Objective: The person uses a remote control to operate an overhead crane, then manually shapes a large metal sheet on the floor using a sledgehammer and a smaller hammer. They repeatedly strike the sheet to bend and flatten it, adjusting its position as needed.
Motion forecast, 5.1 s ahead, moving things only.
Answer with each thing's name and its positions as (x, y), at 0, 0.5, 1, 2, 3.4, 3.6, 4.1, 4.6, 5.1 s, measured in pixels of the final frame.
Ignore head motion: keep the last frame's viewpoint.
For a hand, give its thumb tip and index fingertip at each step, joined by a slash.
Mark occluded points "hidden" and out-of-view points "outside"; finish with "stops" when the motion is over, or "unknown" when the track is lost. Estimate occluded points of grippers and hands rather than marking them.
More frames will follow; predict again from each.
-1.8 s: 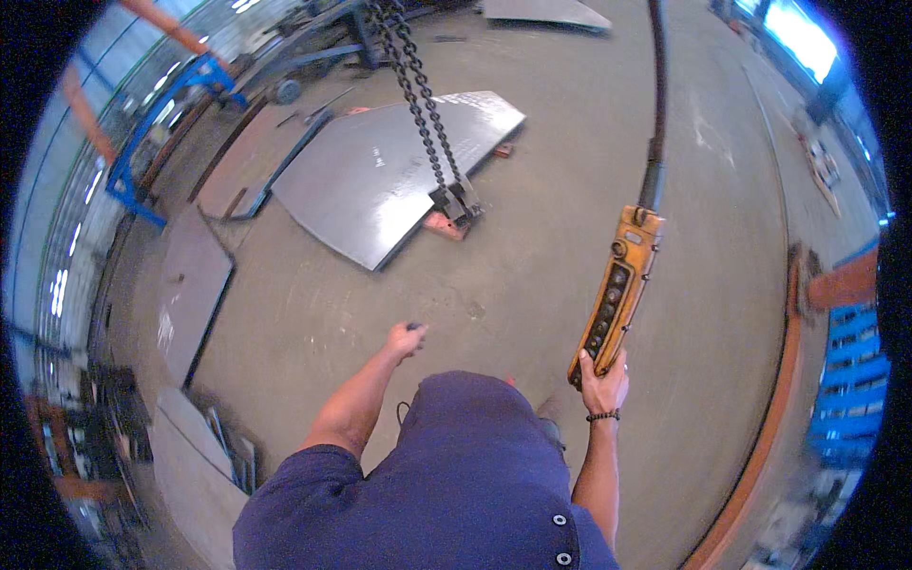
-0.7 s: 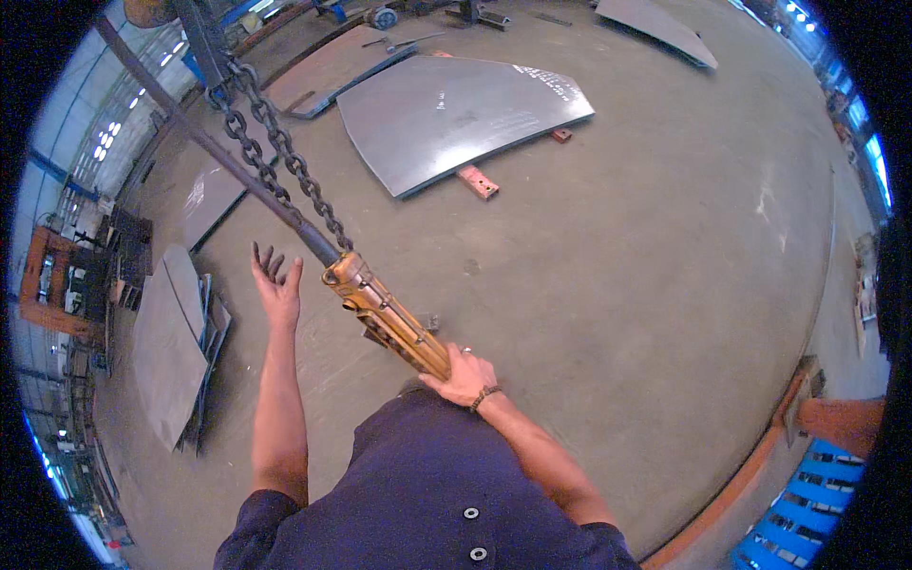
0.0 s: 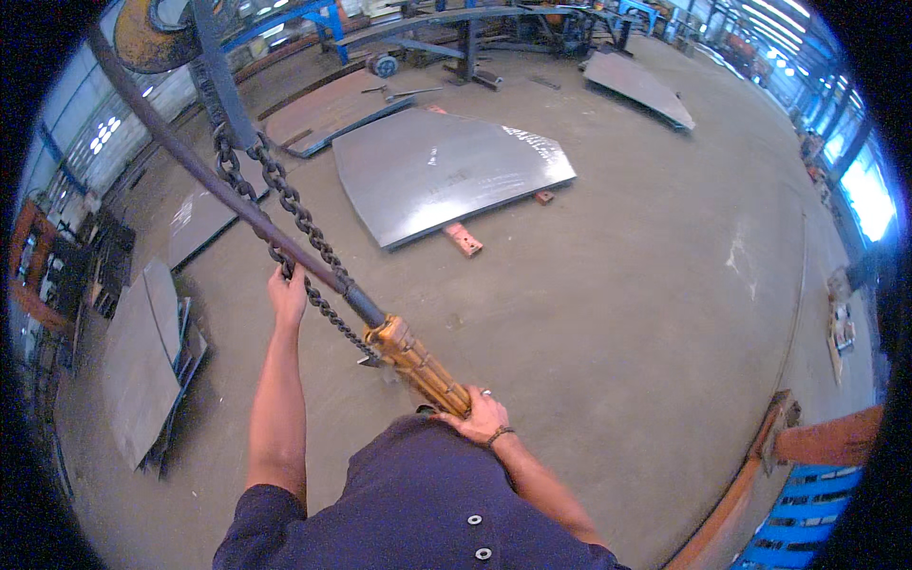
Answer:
yellow crane pendant remote control: (420, 368) (434, 339) (433, 290) (383, 286) (346, 302) (351, 300) stops
lifting chain sling with plate clamps: (292, 242) (355, 133) stops
left hand: (301, 260)/(297, 267) (390, 284)/(395, 292) (417, 305)/(441, 304) (384, 282)/(393, 296) (348, 305)/(350, 312) (357, 297)/(360, 303) stops
right hand: (443, 416)/(466, 390) (451, 396)/(468, 382) (455, 330)/(449, 332) (556, 425)/(552, 436) (553, 368)/(554, 374) (552, 368)/(554, 373) (558, 402)/(561, 407) (550, 388)/(551, 393) (547, 394)/(549, 398)

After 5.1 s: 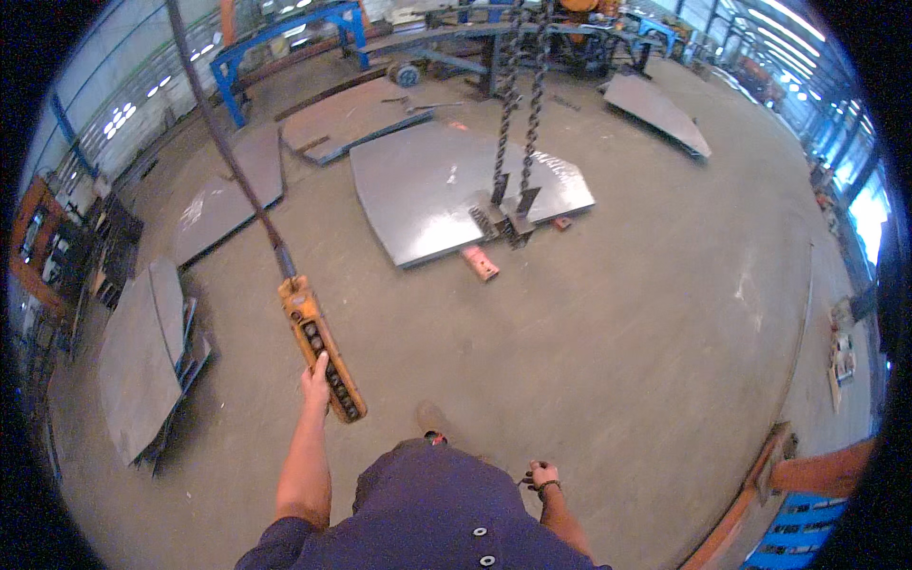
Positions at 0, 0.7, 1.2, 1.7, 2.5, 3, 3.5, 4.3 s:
yellow crane pendant remote control: (322, 351) (363, 312) (344, 375) (346, 370) (293, 370) (310, 420) (313, 416) (275, 403)
left hand: (326, 352)/(331, 355) (341, 293)/(377, 302) (320, 377)/(359, 383) (355, 396)/(364, 391) (326, 394)/(317, 381) (344, 436)/(309, 429) (337, 428)/(310, 417) (303, 408)/(279, 411)
right hand: (533, 463)/(535, 465) (466, 423)/(471, 411) (368, 475)/(386, 441) (389, 468)/(400, 429) (344, 462)/(348, 420) (384, 484)/(379, 443) (373, 463)/(368, 427) (533, 429)/(537, 422)

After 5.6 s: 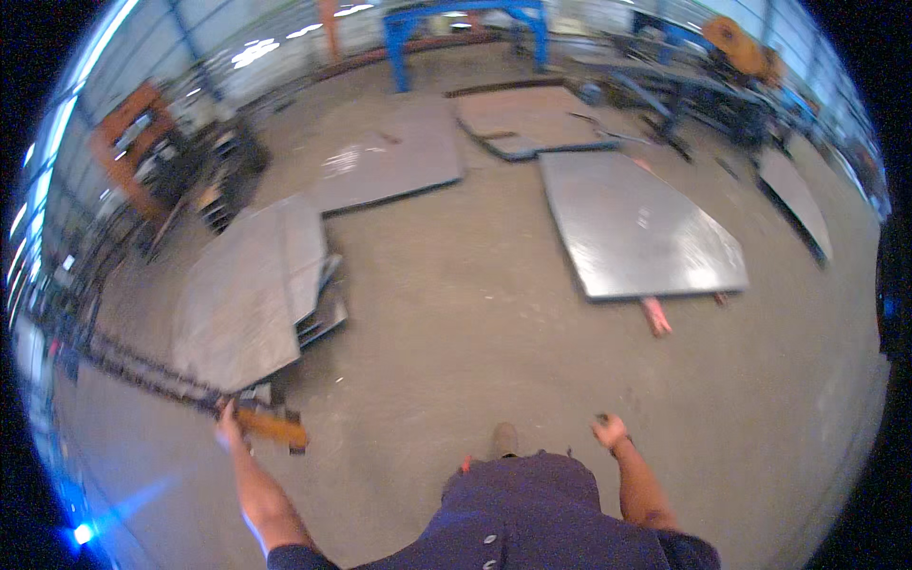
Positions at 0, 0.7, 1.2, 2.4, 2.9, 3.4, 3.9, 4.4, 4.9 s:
yellow crane pendant remote control: (266, 425) (344, 337) (432, 299) hidden hidden hidden hidden hidden hidden
small short-handled hammer: (584, 118) (584, 118) (584, 118) (584, 118) (584, 118) (584, 118) (584, 118) (601, 124) (563, 108)
left hand: (229, 402)/(224, 396) (309, 324)/(299, 328) (423, 274)/(419, 283) (559, 93)/(555, 97) (516, 89)/(508, 94) (509, 87)/(504, 93) (481, 81)/(477, 85) (484, 73)/(481, 76) (488, 76)/(483, 80)
right hand: (592, 428)/(597, 418) (542, 324)/(547, 318) (580, 268)/(584, 271) (611, 142)/(613, 147) (621, 115)/(622, 119) (584, 60)/(585, 64) (579, 118)/(579, 122) (592, 130)/(592, 135) (557, 111)/(554, 111)

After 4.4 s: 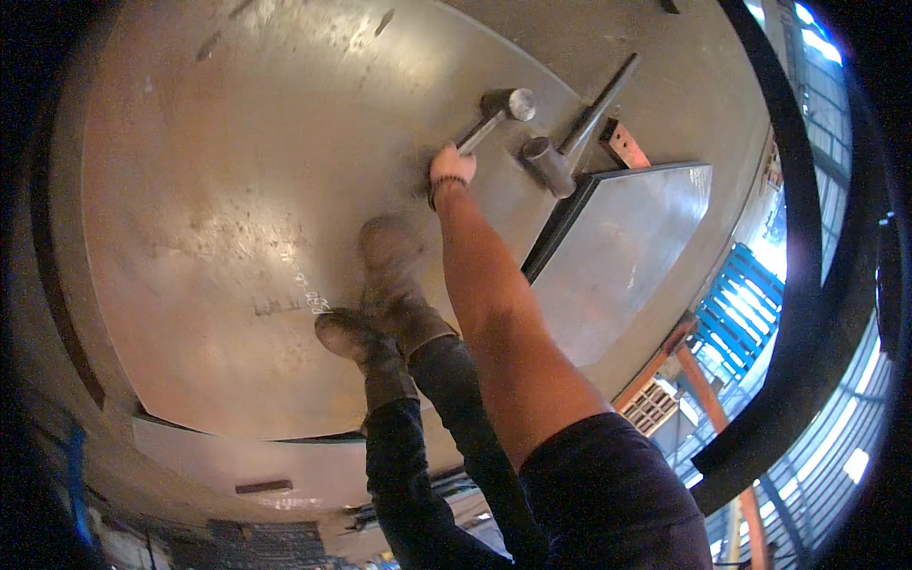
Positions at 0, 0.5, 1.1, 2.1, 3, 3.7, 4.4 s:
small short-handled hammer: (489, 124) (368, 299) (463, 445) (455, 486) (553, 455) (546, 466) (553, 433)
left hand: outside (311, 564)/(306, 553) (303, 532)/(295, 530) (540, 482)/(544, 474) (599, 414)/(598, 405) (606, 446)/(606, 442) (614, 386)/(613, 383)
right hand: (442, 142)/(448, 152) (349, 308)/(342, 322) (436, 442)/(434, 451) (445, 479)/(444, 484) (547, 454)/(546, 456) (547, 461)/(546, 461) (551, 429)/(548, 428)

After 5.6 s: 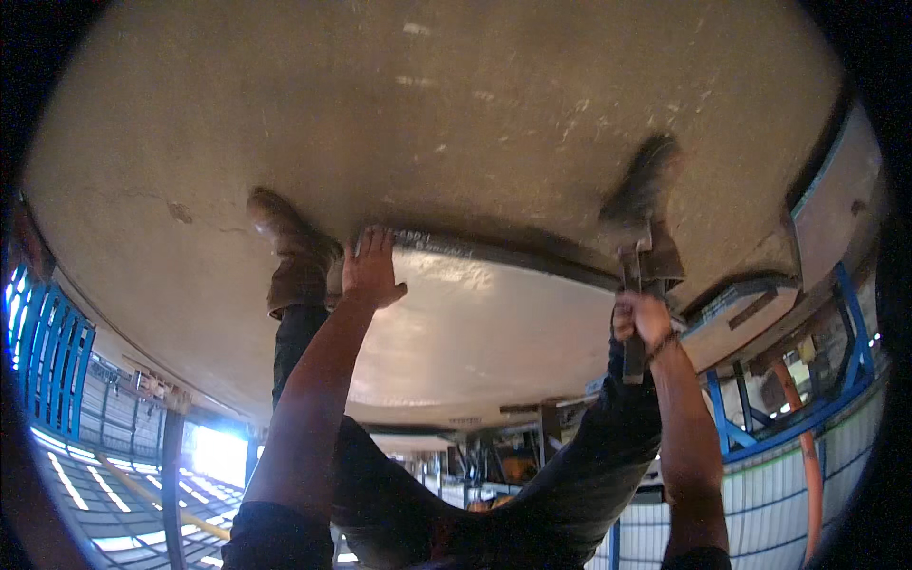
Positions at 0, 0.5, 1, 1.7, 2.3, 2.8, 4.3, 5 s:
small short-handled hammer: (631, 278) (791, 191) (617, 114) (585, 286) (634, 245) (642, 236) (633, 203) (787, 223)
left hand: (405, 282)/(388, 228) (398, 278)/(383, 227) (402, 279)/(386, 225) (395, 286)/(388, 231) (397, 279)/(386, 224) (388, 295)/(368, 246) (360, 332)/(353, 324) unknown
right hand: (620, 293)/(618, 300) (722, 197)/(727, 184) (598, 194)/(605, 188) (565, 318)/(565, 321) (594, 254)/(596, 257) (630, 291)/(634, 290) (665, 255)/(659, 257) (637, 427)/(627, 422)

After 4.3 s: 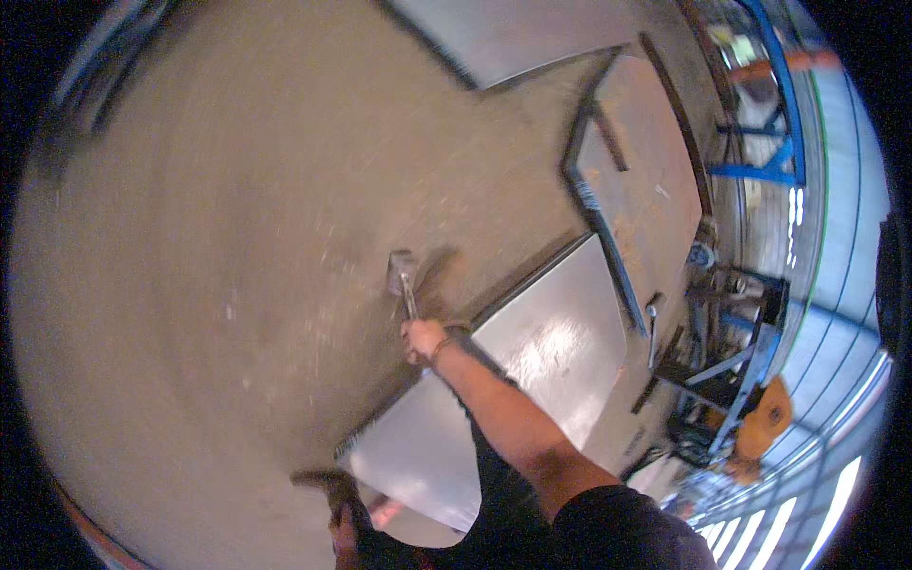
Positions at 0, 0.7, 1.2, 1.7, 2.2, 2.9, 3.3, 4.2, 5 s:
small short-handled hammer: (408, 295) (490, 105) stops
long-handled sledgehammer: (653, 331) (653, 331) (653, 331) (653, 331) (653, 331) (644, 328) (636, 329) (588, 343) (539, 397)
left hand: (347, 505)/(351, 504) (362, 160)/(312, 104) (473, 60)/(434, 54) (756, 205)/(751, 193) (767, 348)/(775, 348) (774, 330)/(778, 322) (770, 331)/(772, 326) (739, 365)/(745, 373) (575, 372)/(584, 371)
right hand: (401, 328)/(399, 335) (608, 370)/(602, 374) (619, 374)/(608, 372) (612, 414)/(598, 417) (568, 413)/(553, 422) (641, 330)/(637, 330) (633, 337)/(627, 336) (612, 306)/(605, 297) (567, 375)/(576, 369)

